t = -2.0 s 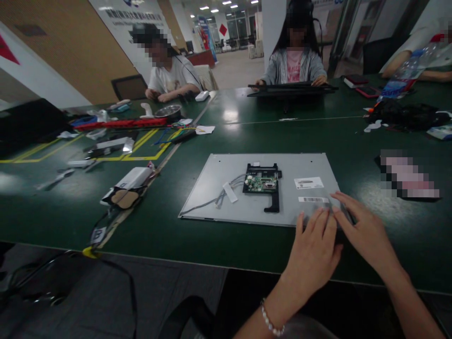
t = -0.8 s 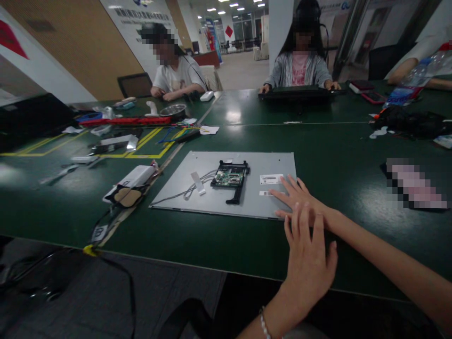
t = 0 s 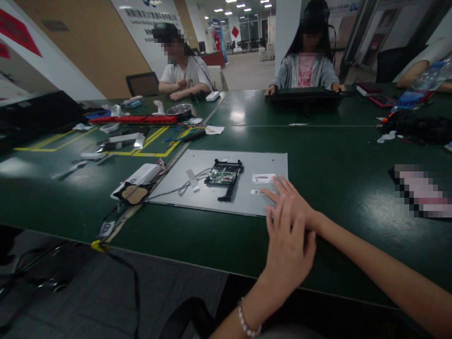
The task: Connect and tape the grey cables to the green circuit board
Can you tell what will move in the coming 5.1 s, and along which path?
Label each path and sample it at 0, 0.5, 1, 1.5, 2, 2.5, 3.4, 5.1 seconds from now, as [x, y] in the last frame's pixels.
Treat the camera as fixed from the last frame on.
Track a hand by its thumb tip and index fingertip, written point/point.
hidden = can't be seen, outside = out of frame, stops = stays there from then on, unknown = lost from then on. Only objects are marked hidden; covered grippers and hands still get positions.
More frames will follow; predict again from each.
green circuit board in black bracket with grey cables: [223, 175] [224, 172] [217, 160] [219, 157] [218, 154] [209, 159] stops
long white tape strip: [193, 181] [193, 181] [193, 181] [193, 181] [193, 181] [193, 181] [191, 175] [218, 147]
left hand: [245, 231]/[245, 206] [179, 184]/[174, 173] [170, 169]/[166, 164] [165, 156]/[164, 157] [165, 156]/[166, 158] unknown

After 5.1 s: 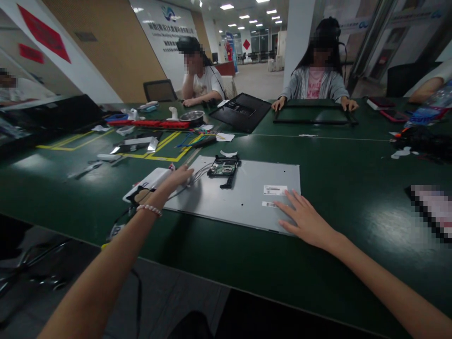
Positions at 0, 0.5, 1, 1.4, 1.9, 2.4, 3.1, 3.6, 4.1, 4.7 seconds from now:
grey metal display panel: [234, 194] [249, 198] [280, 213] [305, 219] [316, 224] stops
green circuit board in black bracket with grey cables: [223, 169] [223, 169] [223, 169] [223, 169] [223, 169] [294, 195] [320, 216] [309, 211] stops
left hand: [142, 174]/[141, 173] [149, 175]/[150, 175] [159, 182]/[161, 181] [176, 186]/[175, 183] unknown
right hand: [223, 223]/[218, 203] [266, 195]/[262, 183] [322, 212]/[302, 197] [352, 214]/[332, 201] [294, 212]/[297, 184] [232, 203]/[227, 168] [258, 218]/[254, 179] [268, 209]/[267, 180] [273, 205]/[267, 183] [266, 211]/[264, 189]

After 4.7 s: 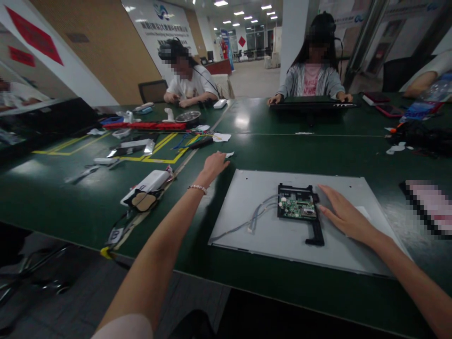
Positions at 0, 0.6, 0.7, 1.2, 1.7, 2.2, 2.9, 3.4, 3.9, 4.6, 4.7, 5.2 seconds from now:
long white tape strip: [227, 154] [226, 150] [227, 150] [265, 183] [266, 193] [256, 194] [256, 195] [257, 196] [258, 195] [270, 204] [272, 212] [267, 219]
small white tape piece: hidden hidden hidden hidden hidden [263, 191] [278, 185] [307, 190] stops
left hand: [173, 165]/[171, 162] [172, 156]/[172, 157] [172, 155]/[172, 157] [203, 184]/[201, 185] [196, 182]/[196, 178] [189, 185]/[194, 182] [187, 185]/[193, 182] [189, 186]/[194, 183] [190, 185]/[195, 182] [202, 192]/[203, 192] [203, 195]/[205, 196] [200, 204]/[202, 203]
right hand: [261, 210]/[258, 188] [259, 208]/[256, 187] [260, 207]/[257, 186] [261, 210]/[257, 189] [260, 202]/[253, 185] [219, 192]/[209, 187] [223, 185]/[221, 187] [248, 191]/[243, 191] [245, 191]/[241, 192] [236, 201]/[228, 192] [228, 212]/[219, 200] [214, 226]/[208, 222]

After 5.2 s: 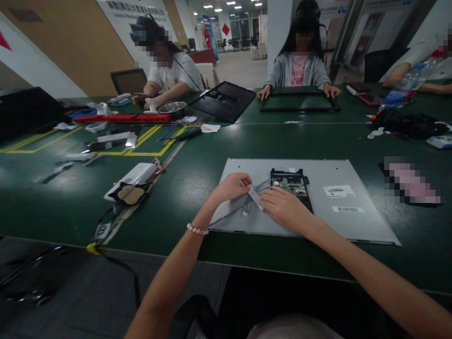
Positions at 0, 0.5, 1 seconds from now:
left hand: [193, 190]/[195, 189] [192, 191]/[196, 187] [199, 197]/[197, 194]
right hand: [208, 208]/[202, 205] [205, 211]/[200, 209] [203, 219]/[198, 211]

